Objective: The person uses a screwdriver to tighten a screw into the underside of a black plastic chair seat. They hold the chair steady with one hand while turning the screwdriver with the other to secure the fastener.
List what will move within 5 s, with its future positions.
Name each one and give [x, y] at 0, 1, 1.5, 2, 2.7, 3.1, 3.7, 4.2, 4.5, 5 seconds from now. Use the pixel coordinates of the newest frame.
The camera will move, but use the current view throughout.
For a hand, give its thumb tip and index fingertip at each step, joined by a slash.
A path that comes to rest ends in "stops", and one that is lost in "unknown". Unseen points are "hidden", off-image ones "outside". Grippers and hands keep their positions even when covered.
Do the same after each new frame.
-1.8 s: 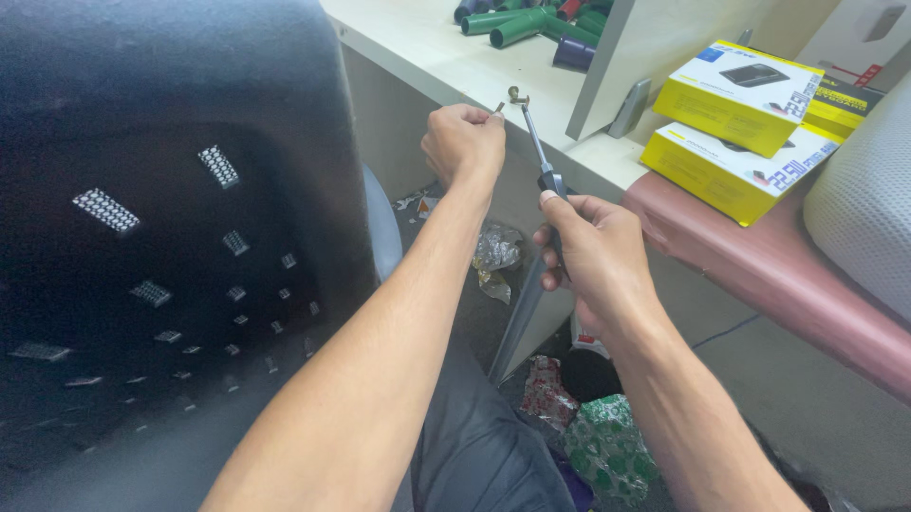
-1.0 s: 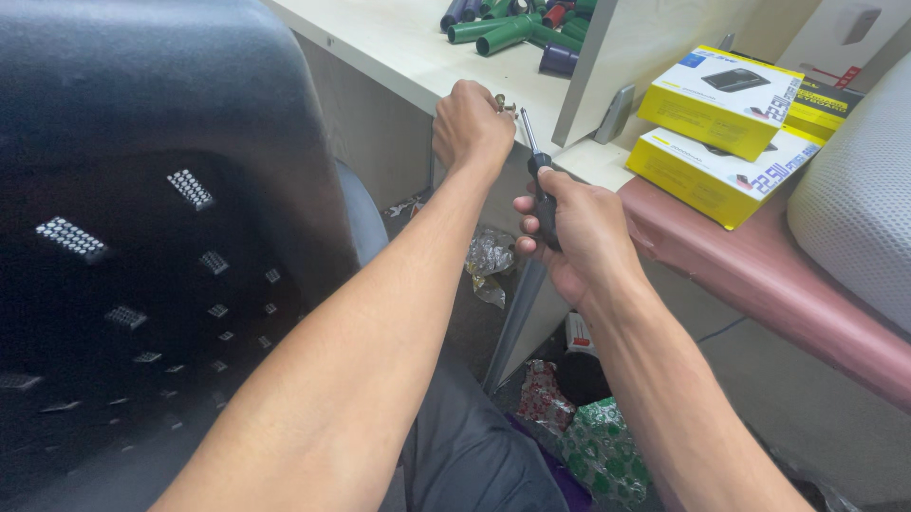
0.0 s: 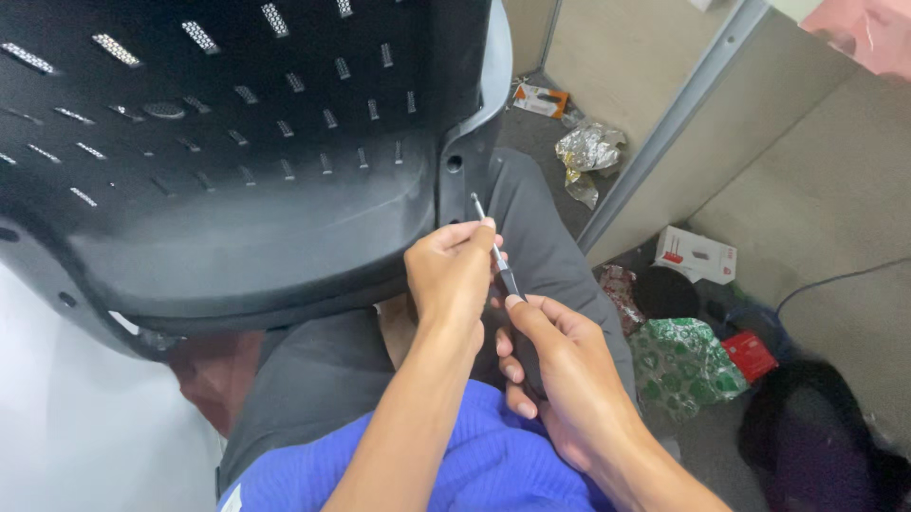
black-handled screwdriver: [510, 284] [449, 346] [447, 345] [450, 342] [453, 345] [454, 340] [448, 327] [449, 326] [446, 328] [449, 321]
small metal screw: [474, 198] [414, 275] [411, 274] [415, 271] hidden hidden hidden hidden hidden hidden
left hand: [487, 225]/[494, 230] [420, 281]/[432, 282] [418, 280]/[430, 280] [425, 283]/[439, 285] [422, 284]/[438, 283] [424, 278]/[441, 279] [421, 258]/[436, 264] [413, 251]/[434, 266] [408, 248]/[433, 265] [411, 246]/[435, 258]
right hand: [513, 303]/[495, 314] [453, 367]/[441, 378] [449, 365]/[436, 379] [446, 366]/[438, 372] [454, 360]/[439, 383] [450, 359]/[441, 381] [468, 337]/[445, 367] [454, 356]/[442, 373] [460, 340]/[434, 375] [449, 353]/[452, 377]

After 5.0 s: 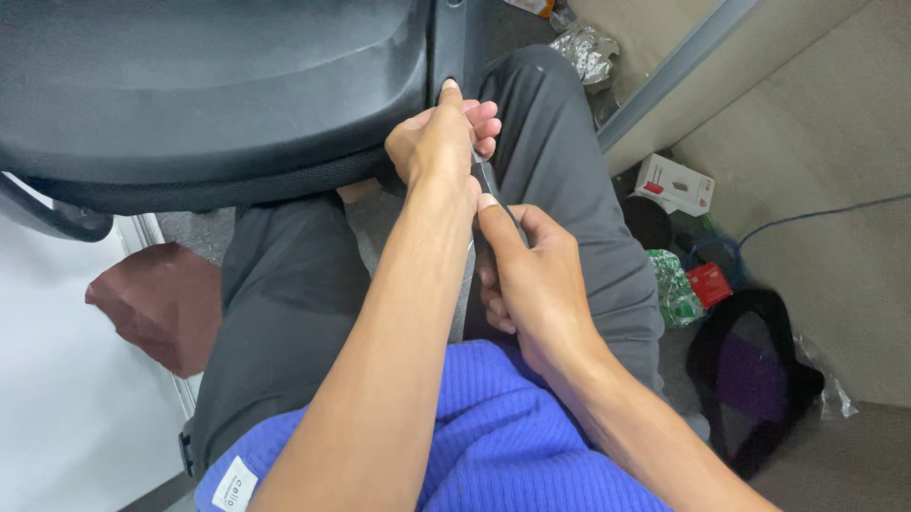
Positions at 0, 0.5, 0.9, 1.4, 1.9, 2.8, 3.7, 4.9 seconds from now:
left hand: [450, 84]/[476, 106] [454, 76]/[484, 98] [453, 76]/[479, 96] [451, 78]/[475, 99] [449, 78]/[470, 97] [448, 74]/[470, 93] [445, 71]/[468, 89] [445, 60]/[466, 80]
right hand: [489, 204]/[484, 237] [512, 189]/[497, 230] [496, 193]/[490, 212] [507, 199]/[488, 236] [536, 217]/[471, 261] [531, 215]/[477, 264] [529, 215]/[479, 259] [524, 208]/[477, 245]

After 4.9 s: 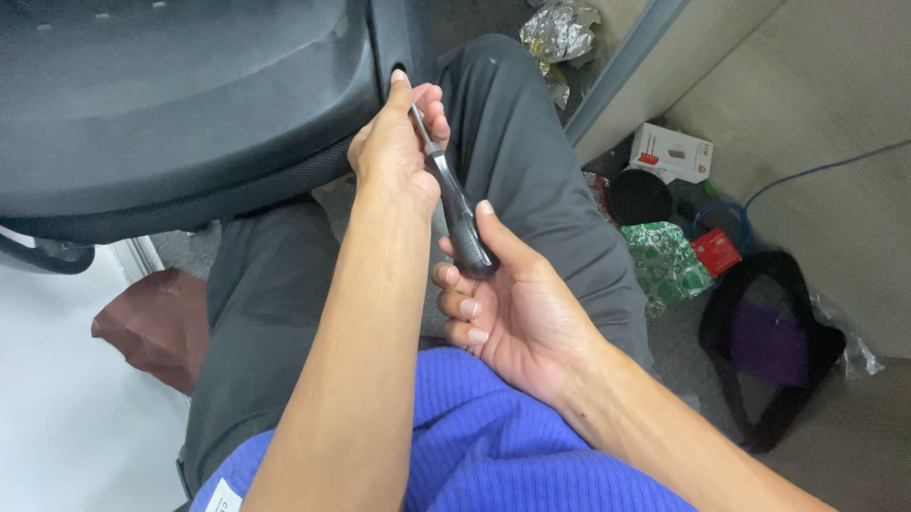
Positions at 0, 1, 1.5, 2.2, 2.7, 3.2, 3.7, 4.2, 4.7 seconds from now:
left hand: [399, 71]/[424, 86] [400, 80]/[422, 93] [414, 87]/[431, 99] [418, 90]/[430, 98] [421, 96]/[429, 100] [421, 93]/[433, 97] [420, 90]/[433, 95] stops
right hand: [492, 207]/[450, 251] [484, 203]/[436, 245] [471, 205]/[446, 246] [497, 168]/[453, 205] [491, 184]/[450, 219] [509, 186]/[447, 221] [485, 189]/[430, 218] [477, 190]/[439, 221] [487, 181]/[439, 212]

